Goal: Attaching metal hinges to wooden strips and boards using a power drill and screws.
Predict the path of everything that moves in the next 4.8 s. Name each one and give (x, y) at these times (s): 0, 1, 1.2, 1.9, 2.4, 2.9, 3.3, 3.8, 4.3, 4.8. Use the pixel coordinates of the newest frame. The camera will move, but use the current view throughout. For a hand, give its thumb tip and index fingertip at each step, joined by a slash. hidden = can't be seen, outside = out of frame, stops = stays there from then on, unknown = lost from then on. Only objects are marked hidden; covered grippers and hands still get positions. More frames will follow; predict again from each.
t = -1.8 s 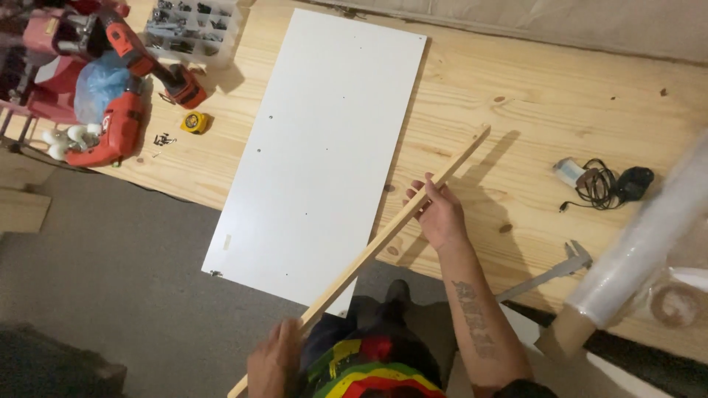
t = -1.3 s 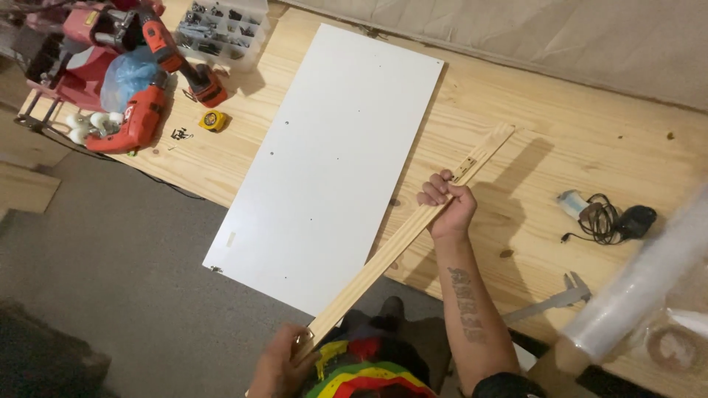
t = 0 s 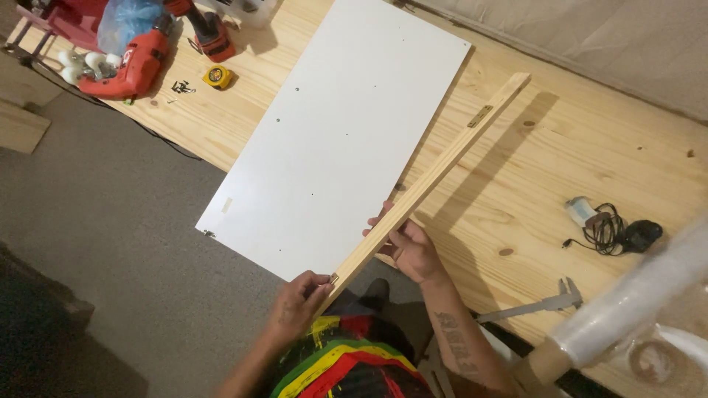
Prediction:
wooden strip with brass hinges: (409, 200) (358, 206) (405, 240) (398, 193) (401, 161) (409, 154) (410, 158) (412, 161) (415, 157) (419, 155)
left hand: (328, 289)/(331, 288) (252, 225)/(274, 181) (252, 275)/(251, 277) (337, 303)/(340, 285) (348, 272)/(352, 228) (363, 269)/(362, 224) (368, 267)/(359, 229) (368, 267)/(364, 236) (371, 258)/(363, 240) (369, 262)/(368, 246)
right hand: (392, 232)/(385, 206) (373, 225)/(362, 207) (369, 256)/(348, 251) (482, 105)/(477, 107) (444, 86)/(447, 87) (450, 83)/(454, 82) (453, 83)/(459, 85) (452, 76)/(455, 80) (453, 76)/(455, 78) (456, 77)/(458, 75)

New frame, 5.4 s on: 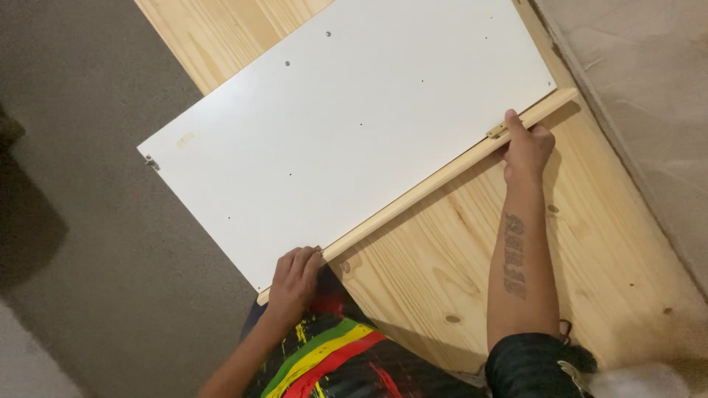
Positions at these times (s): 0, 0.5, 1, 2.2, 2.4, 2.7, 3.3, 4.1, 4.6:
wooden strip with brass hinges: (420, 191) (411, 193) (408, 193) (412, 174) (396, 183) (389, 184) (384, 186) (370, 192) (370, 192)
left hand: (320, 268)/(323, 257) (320, 265)/(319, 254) (313, 267)/(322, 250) (298, 261)/(313, 229) (295, 257)/(311, 228) (294, 255)/(308, 227) (295, 248)/(307, 225) (288, 251)/(306, 234) (286, 247)/(303, 233)
right hand: (510, 111)/(519, 121) (499, 123)/(512, 122) (494, 116)/(503, 133) (354, 221)/(364, 213) (351, 232)/(360, 216) (346, 232)/(350, 220) (343, 234)/(345, 224) (341, 229)/(348, 219) (342, 229)/(349, 218)

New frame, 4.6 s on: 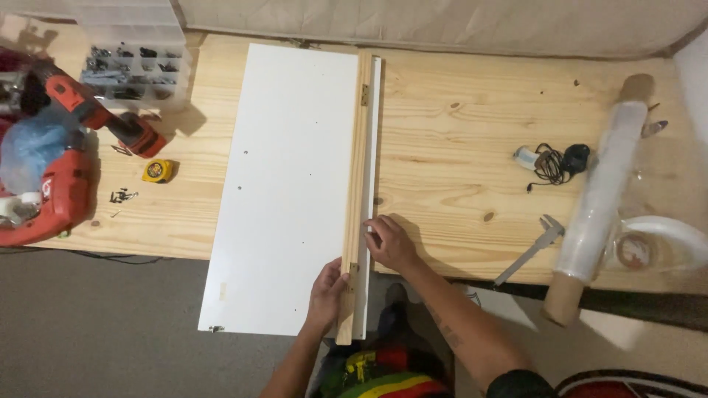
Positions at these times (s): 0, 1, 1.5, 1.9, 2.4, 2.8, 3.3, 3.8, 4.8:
wooden strip with brass hinges: (356, 190) (368, 173) (371, 178) (373, 175) (372, 172) (365, 173) (373, 172) (375, 174) (366, 201)
left hand: (347, 274)/(349, 260) (364, 259)/(357, 258) (368, 285)/(363, 264) (368, 284)/(369, 260) (370, 283)/(372, 257) (366, 289)/(358, 257) (375, 280)/(373, 252) (376, 281)/(371, 256) (356, 319)/(358, 288)
right hand: (368, 235)/(365, 225) (369, 235)/(367, 209) (372, 232)/(372, 211) (372, 232)/(374, 214) (370, 233)/(373, 213) (370, 233)/(371, 215) (373, 225)/(376, 209) (357, 229)/(379, 201) (357, 233)/(371, 215)

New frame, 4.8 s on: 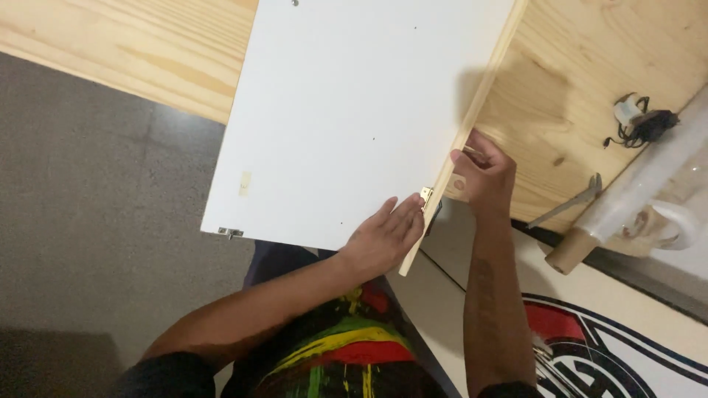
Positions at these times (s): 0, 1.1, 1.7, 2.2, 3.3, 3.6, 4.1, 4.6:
wooden strip with brass hinges: (476, 111) (472, 122) (474, 122) (477, 110) (483, 96) stops

